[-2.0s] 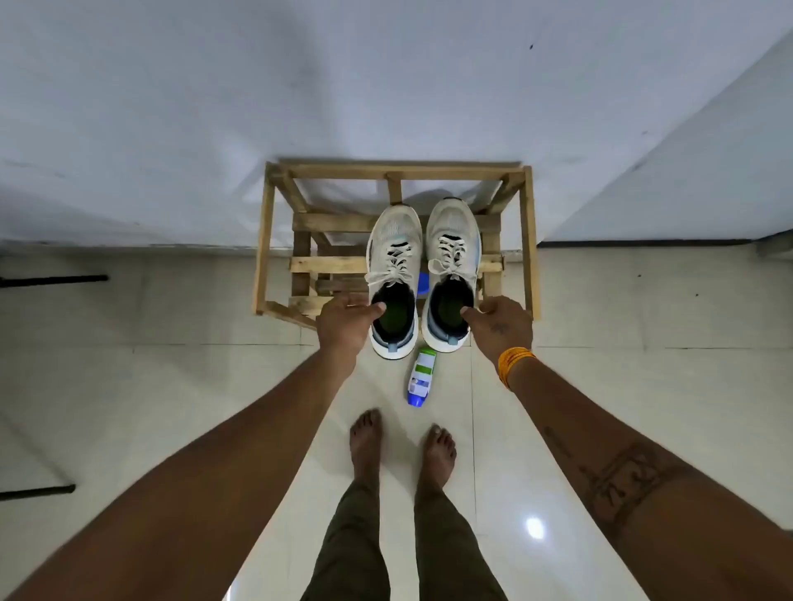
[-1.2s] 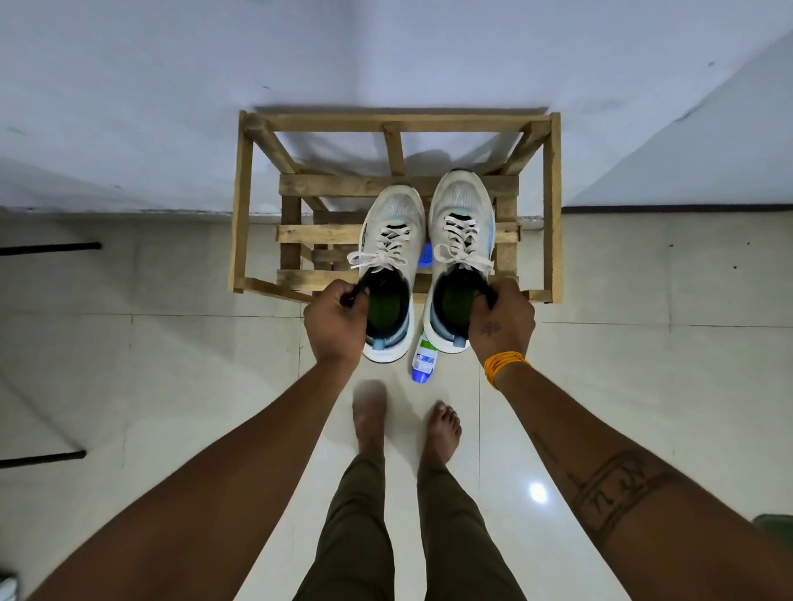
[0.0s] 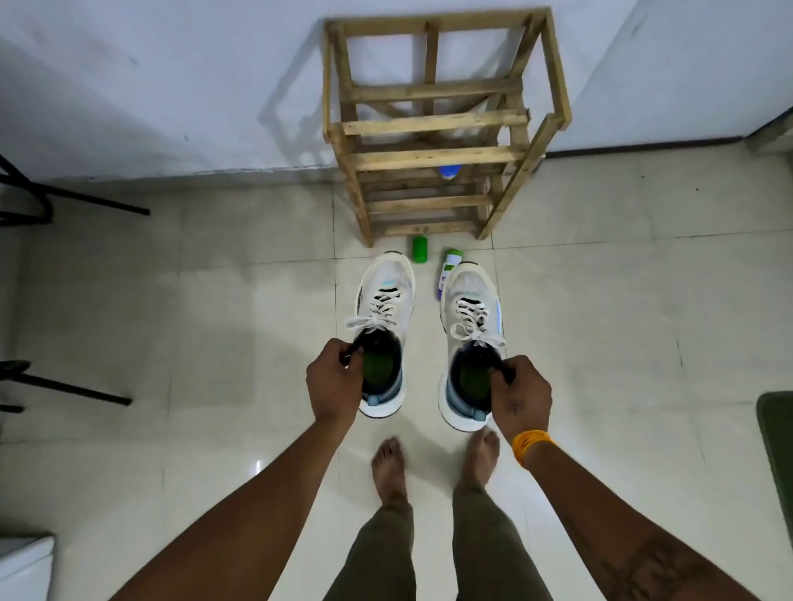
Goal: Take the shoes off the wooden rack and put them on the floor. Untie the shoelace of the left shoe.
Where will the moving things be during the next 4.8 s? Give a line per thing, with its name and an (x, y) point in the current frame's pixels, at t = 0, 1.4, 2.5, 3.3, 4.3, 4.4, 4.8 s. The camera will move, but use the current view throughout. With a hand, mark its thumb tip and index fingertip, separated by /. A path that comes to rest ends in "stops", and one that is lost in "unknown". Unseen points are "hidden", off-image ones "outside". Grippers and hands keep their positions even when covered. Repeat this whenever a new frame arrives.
white left sneaker: (382, 335) (388, 342) (380, 368) stops
white right sneaker: (471, 346) (427, 331) (426, 340) stops
white shoelace: (379, 313) (383, 331) (377, 338) stops
left hand: (353, 354)/(352, 361) (378, 351)/(372, 355) (372, 335)/(371, 337) (368, 329)/(367, 334) (366, 338)/(365, 336) (370, 342)/(369, 331) (377, 339)/(375, 339)
right hand: (499, 374)/(502, 376) (423, 352)/(423, 344) (386, 333)/(380, 329) (386, 326)/(386, 330) (402, 340)/(405, 338) (400, 340)/(401, 333) (380, 340)/(380, 340)

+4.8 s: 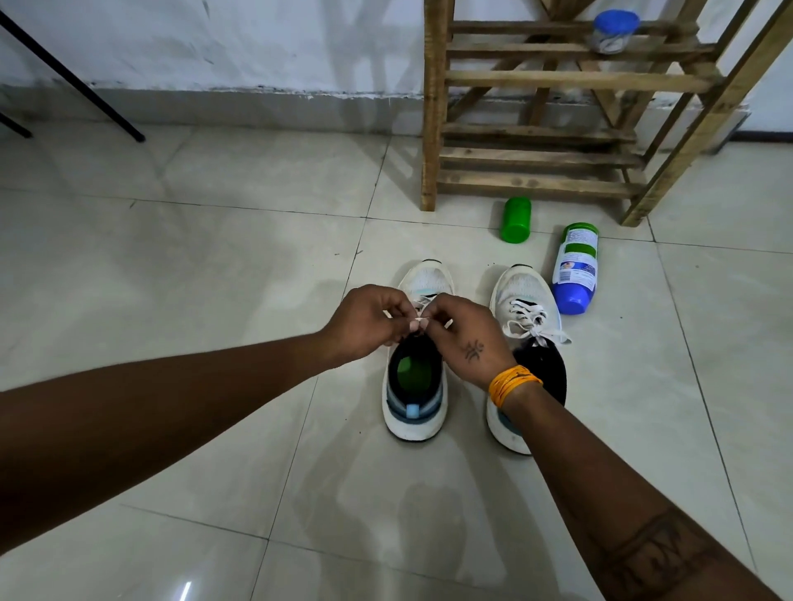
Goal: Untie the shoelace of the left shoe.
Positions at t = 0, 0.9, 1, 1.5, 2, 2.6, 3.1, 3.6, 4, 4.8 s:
white left sneaker: (418, 351) (418, 351) (418, 351) (409, 356) (411, 363) (414, 359) (415, 363) (412, 363) stops
white shoelace: (421, 315) (419, 334) (419, 333) (417, 328) (417, 328) (418, 320) (416, 324) (428, 320) (420, 320) (418, 321)
left hand: (416, 325)/(410, 325) (354, 297)/(358, 315) (351, 298)/(352, 324) (379, 340)/(370, 341) (396, 351)/(381, 345) (385, 312)/(388, 316) (377, 306)/(378, 312) (415, 327)/(406, 329) (399, 330)/(392, 328) (427, 349)/(426, 353)
right hand: (421, 323)/(423, 326) (474, 304)/(473, 303) (487, 305)/(496, 299) (445, 349)/(460, 362) (437, 354)/(455, 366) (456, 346)/(468, 361) (451, 348)/(460, 356) (449, 348)/(458, 357) (442, 348)/(454, 359) (448, 346)/(456, 337)

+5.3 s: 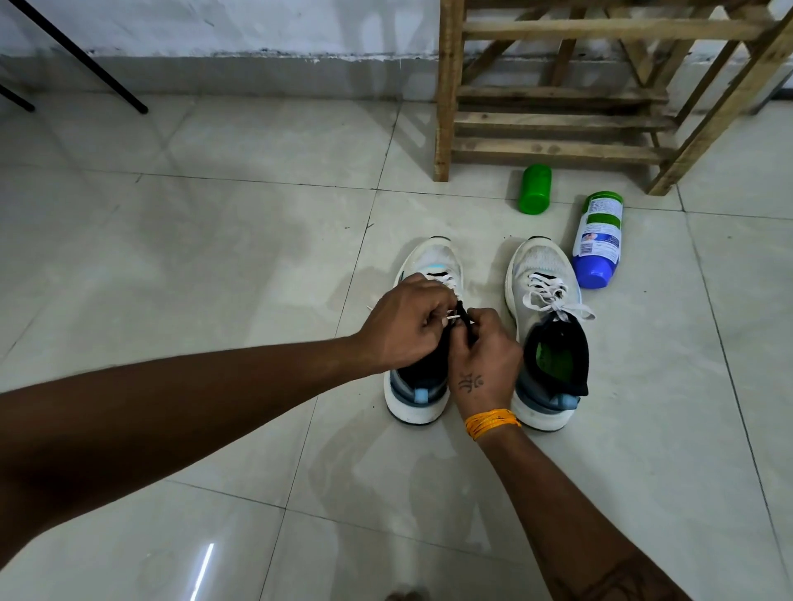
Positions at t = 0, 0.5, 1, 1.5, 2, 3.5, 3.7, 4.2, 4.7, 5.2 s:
white shoelace: (444, 292) (439, 291) (435, 278) (432, 279) (434, 276) (416, 289) (428, 290) (426, 293) (429, 284) (427, 296)
left hand: (432, 317)/(432, 320) (436, 303)/(436, 298) (437, 301)/(439, 297) (435, 301)/(432, 298) (430, 296)/(429, 301) (385, 315)/(375, 328) (393, 319)/(385, 331) (390, 321)/(380, 333) (395, 323)/(383, 335) (405, 322)/(396, 334)
right hand: (463, 319)/(468, 315) (458, 303)/(454, 308) (456, 298)/(453, 305) (445, 299)/(447, 312) (444, 309)/(454, 291) (428, 306)/(437, 310) (460, 298)/(464, 286) (458, 292)/(458, 296) (416, 314)/(419, 313) (436, 310)/(429, 296)

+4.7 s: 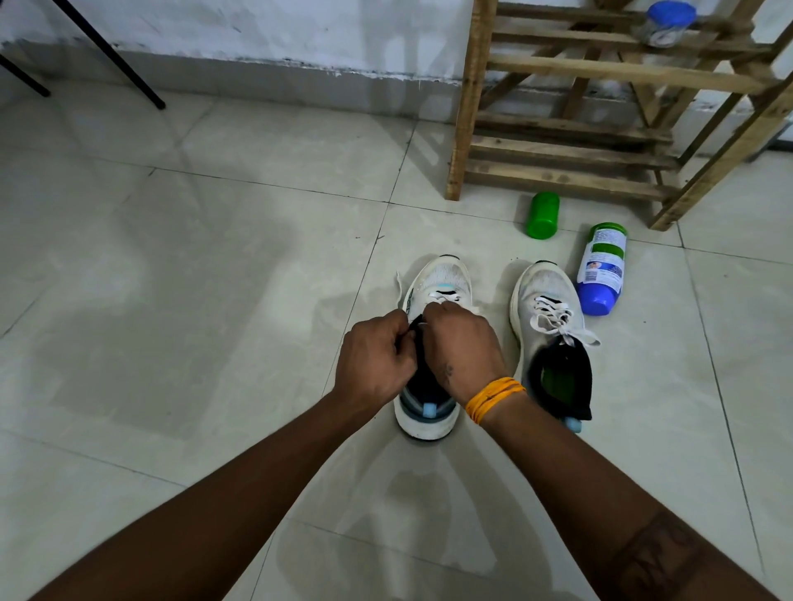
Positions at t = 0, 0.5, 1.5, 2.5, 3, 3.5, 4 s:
white left sneaker: (431, 347) (434, 351) (445, 343) (449, 345) (453, 348) (453, 346) (433, 348)
white shoelace: (444, 300) (442, 311) (460, 299) (454, 299) (455, 302) (456, 303) (433, 307)
left hand: (406, 335)/(394, 346) (415, 335)/(406, 346) (422, 321)/(420, 324) (416, 321)/(420, 325) (407, 329)/(421, 327) (429, 329)/(424, 332) (391, 328)/(397, 334)
right hand: (426, 328)/(429, 327) (447, 326)/(440, 311) (436, 319)/(430, 330) (432, 320)/(431, 327) (439, 333)/(437, 335) (431, 328)/(434, 338) (413, 330)/(412, 347)

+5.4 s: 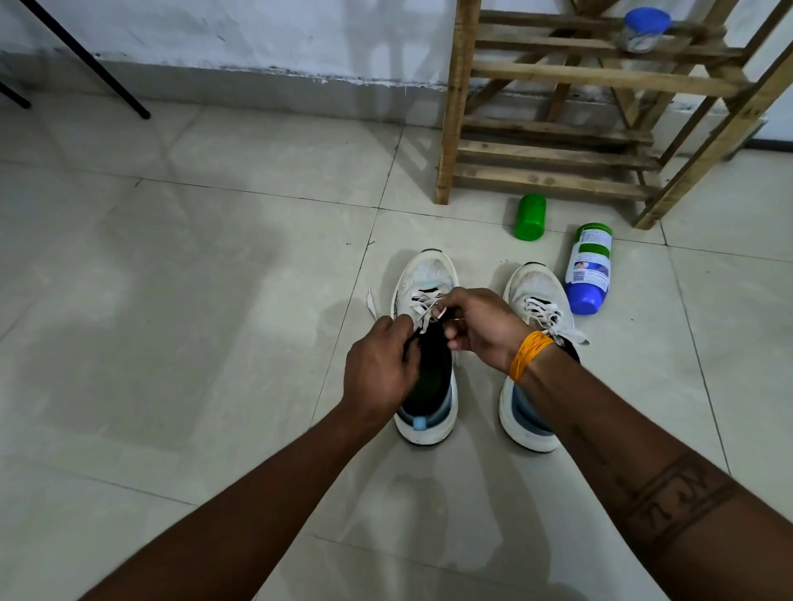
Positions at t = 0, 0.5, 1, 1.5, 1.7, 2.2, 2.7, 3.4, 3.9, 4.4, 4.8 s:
white shoelace: (426, 307) (445, 317) (443, 317) (444, 317) (448, 316) (443, 317) (437, 318) (439, 317) (438, 315) (443, 324) (449, 313)
left hand: (411, 340)/(402, 344) (414, 345)/(415, 345) (407, 355)/(413, 349) (428, 320)/(443, 291) (436, 320)/(435, 319) (433, 326)/(435, 316) (385, 310)/(388, 317) (415, 320)/(421, 332) (435, 319)/(422, 337) (416, 329)/(406, 349) (401, 321)/(389, 308)
right hand: (442, 309)/(438, 318) (450, 316)/(449, 325) (458, 298)/(449, 301) (444, 358)/(466, 356) (463, 344)/(474, 353) (460, 344)/(467, 350) (471, 342)/(477, 354) (468, 340)/(475, 350) (457, 337)/(465, 332) (477, 344)/(474, 337) (464, 337)/(464, 322)

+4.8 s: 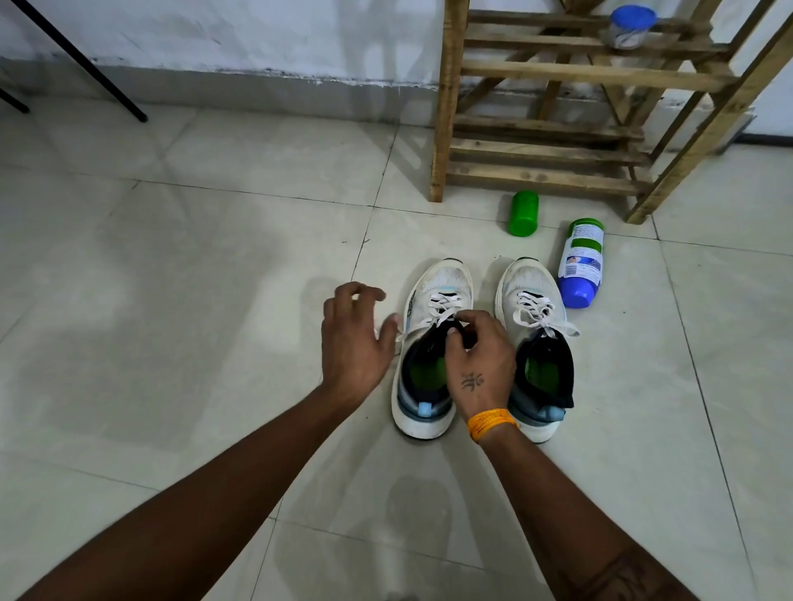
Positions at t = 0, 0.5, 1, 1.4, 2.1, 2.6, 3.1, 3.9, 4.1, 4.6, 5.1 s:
white left sneaker: (430, 348) (430, 349) (421, 360) (421, 361) (411, 357) stops
white shoelace: (441, 307) (438, 303) (432, 318) (427, 317) (420, 314) (407, 317) (407, 319) (422, 311) (414, 310) (419, 310) (426, 312)
left hand: (394, 316)/(383, 303) (411, 332)/(404, 337) (401, 339)/(398, 348) (396, 345)/(390, 353) (385, 340)/(376, 348) (382, 340)/(375, 345) (372, 341)/(369, 341) (410, 324)/(412, 326) (392, 306)/(395, 311) (398, 291)/(404, 299) (412, 322)/(409, 324)
right hand: (456, 330)/(457, 316) (440, 333)/(442, 318) (464, 311)/(472, 301) (452, 314)/(453, 313) (467, 301)/(465, 308) (406, 335)/(414, 334) (430, 322)/(426, 329) (436, 330)/(445, 336) (445, 329)/(450, 338) (450, 329)/(456, 339) (442, 331)/(449, 341)

